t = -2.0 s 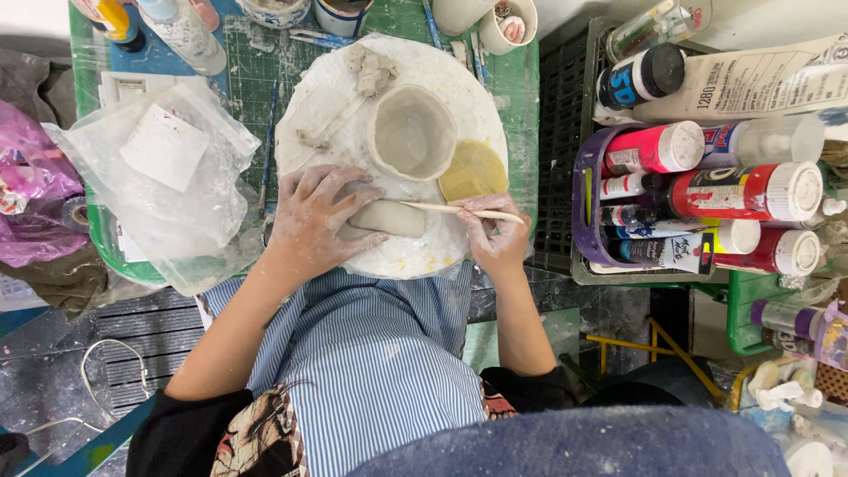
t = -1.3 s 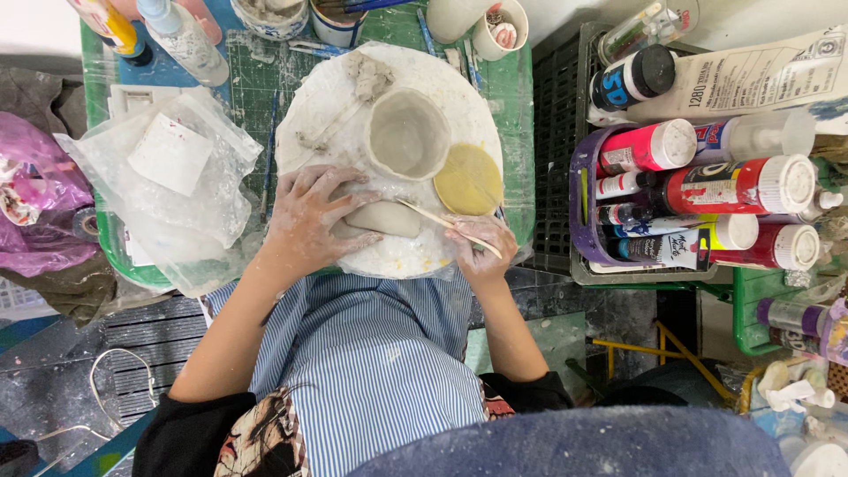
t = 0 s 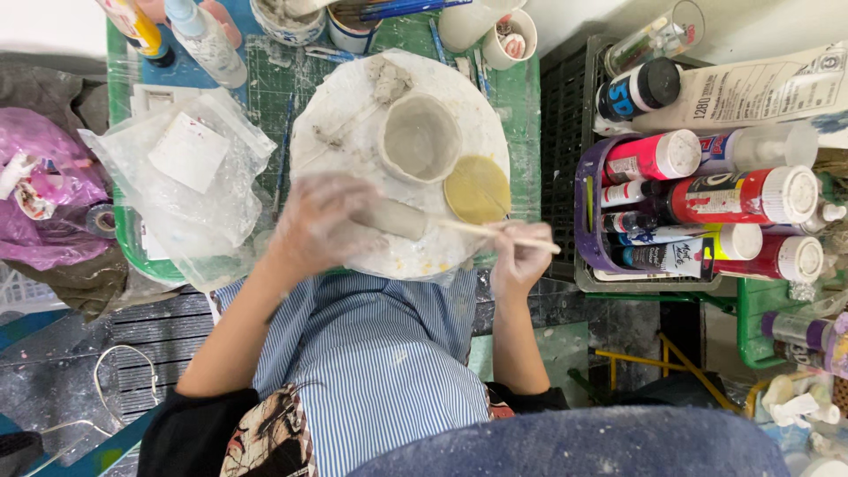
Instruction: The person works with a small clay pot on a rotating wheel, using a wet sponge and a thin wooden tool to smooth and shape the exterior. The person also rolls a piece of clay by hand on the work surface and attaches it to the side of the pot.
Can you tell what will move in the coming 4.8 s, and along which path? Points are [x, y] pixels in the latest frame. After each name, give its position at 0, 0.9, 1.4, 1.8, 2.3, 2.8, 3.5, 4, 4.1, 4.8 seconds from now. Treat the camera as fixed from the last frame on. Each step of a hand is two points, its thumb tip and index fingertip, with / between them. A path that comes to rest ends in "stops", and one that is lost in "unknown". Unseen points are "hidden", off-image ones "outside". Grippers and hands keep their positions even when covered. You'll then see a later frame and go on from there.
wooden modeling tool: [496, 235] [484, 184] [483, 160] stops
flat oblong clay slab: [390, 217] [396, 215] [402, 215] [403, 219] [409, 222] [410, 247] [407, 213] [408, 198] [408, 197] [408, 188]
left hand: [385, 245]/[377, 195] [333, 163]/[335, 129] [377, 234]/[368, 195] [385, 241]/[368, 201] [390, 241]/[364, 169] [377, 260]/[385, 241] [369, 213]/[382, 197] [376, 199]/[382, 180] [375, 198]/[381, 179] [366, 190]/[373, 172]
right hand: [497, 232]/[508, 233] [478, 168]/[505, 138] [441, 226]/[449, 200] [420, 243]/[438, 209] [424, 236]/[451, 212] [437, 255]/[446, 225] [426, 227]/[433, 218] [429, 213]/[447, 199] [429, 210]/[447, 197] [425, 203]/[453, 195]

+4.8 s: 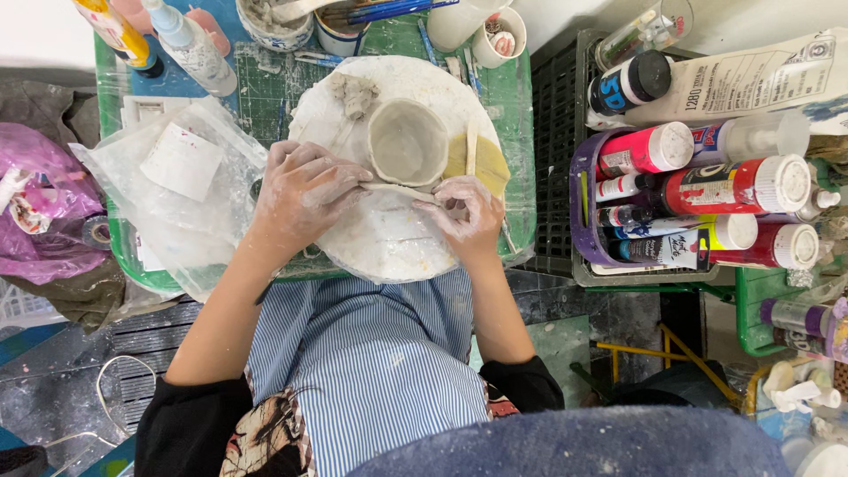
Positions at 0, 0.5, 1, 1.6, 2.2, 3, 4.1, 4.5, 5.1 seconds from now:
wooden modeling tool: [472, 155] [472, 155] [472, 155] [472, 155] [472, 155] [465, 167] [404, 226] [394, 231] [415, 251]
flat oblong clay slab: [399, 191] [398, 189] [397, 187] [399, 189] [398, 214] [392, 242] [364, 235] [362, 236] [357, 231]
left hand: [357, 195]/[362, 177] [359, 192]/[361, 172] [359, 190]/[364, 175] [361, 200]/[371, 175] [361, 232]/[365, 200] [394, 270]/[389, 220] [349, 260]/[327, 200] [350, 255]/[331, 205] [354, 265]/[346, 200]
right hand: [416, 205]/[444, 197] [415, 203]/[442, 195] [417, 200]/[445, 191] [417, 200]/[441, 191] [420, 224]/[441, 205] [460, 178]/[481, 143] [406, 227]/[413, 220] [405, 229]/[412, 225] [426, 254]/[433, 254]

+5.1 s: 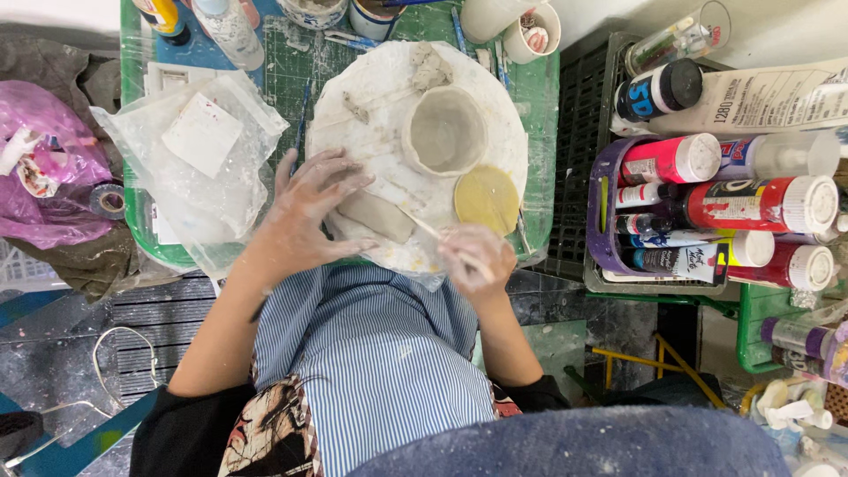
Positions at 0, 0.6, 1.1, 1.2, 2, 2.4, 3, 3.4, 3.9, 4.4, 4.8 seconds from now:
wooden modeling tool: [441, 238] [471, 234] [481, 227] [484, 227] [468, 230] [415, 227] [392, 220] [382, 224] [371, 234] [376, 234] [399, 227]
flat oblong clay slab: [376, 215] [379, 216] [383, 221] [381, 218] [368, 197] stops
left hand: [370, 250]/[367, 182] [397, 242]/[390, 203] [393, 253]/[388, 226] [387, 234]/[376, 197] [367, 226]/[343, 158] [323, 197]/[335, 168] [322, 196]/[327, 160] [323, 197]/[326, 159] [330, 196]/[328, 158] [346, 219]/[334, 178] [345, 216]/[334, 175]
right hand: [443, 244]/[451, 244] [472, 228]/[477, 228] [495, 225]/[494, 224] [500, 223]/[496, 221] [461, 225]/[470, 220] [408, 225]/[420, 218] [385, 218]/[391, 204] [378, 225]/[379, 215] [374, 233]/[371, 226] [374, 237]/[369, 229] [402, 224]/[402, 213]

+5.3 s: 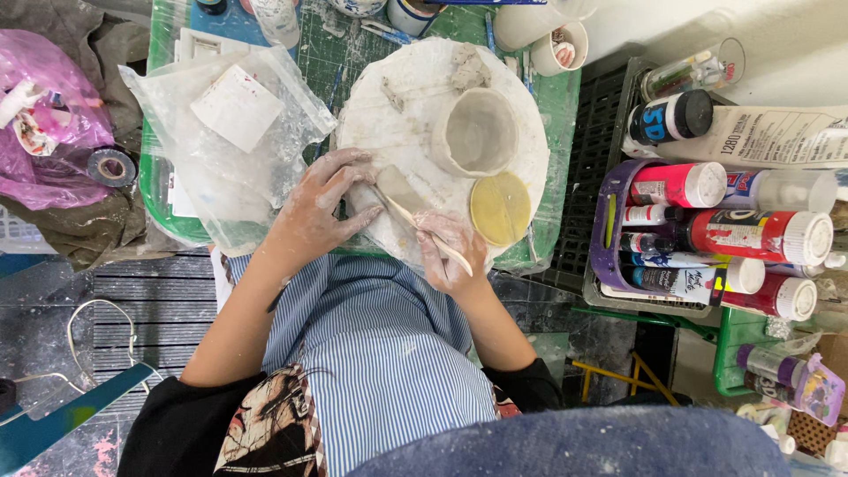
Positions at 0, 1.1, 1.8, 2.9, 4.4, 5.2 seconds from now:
wooden modeling tool: [429, 235] [432, 246] [430, 236] [428, 242] [441, 257] [447, 261]
right hand: [422, 230]/[425, 222] [427, 245]/[435, 242] [433, 237]/[439, 233] [429, 249]/[432, 247] [439, 261]/[445, 259] [446, 261]/[454, 260]

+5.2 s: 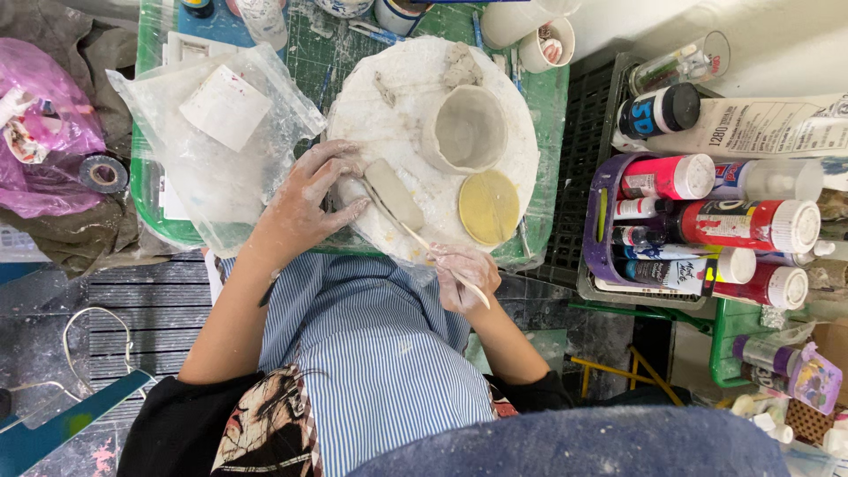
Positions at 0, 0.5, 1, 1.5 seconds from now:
wooden modeling tool: [440, 258] [435, 260] [474, 259] [400, 181]
right hand: [439, 258]/[447, 257] [429, 261]/[435, 259] [468, 257]/[468, 251] [387, 177]/[394, 161]

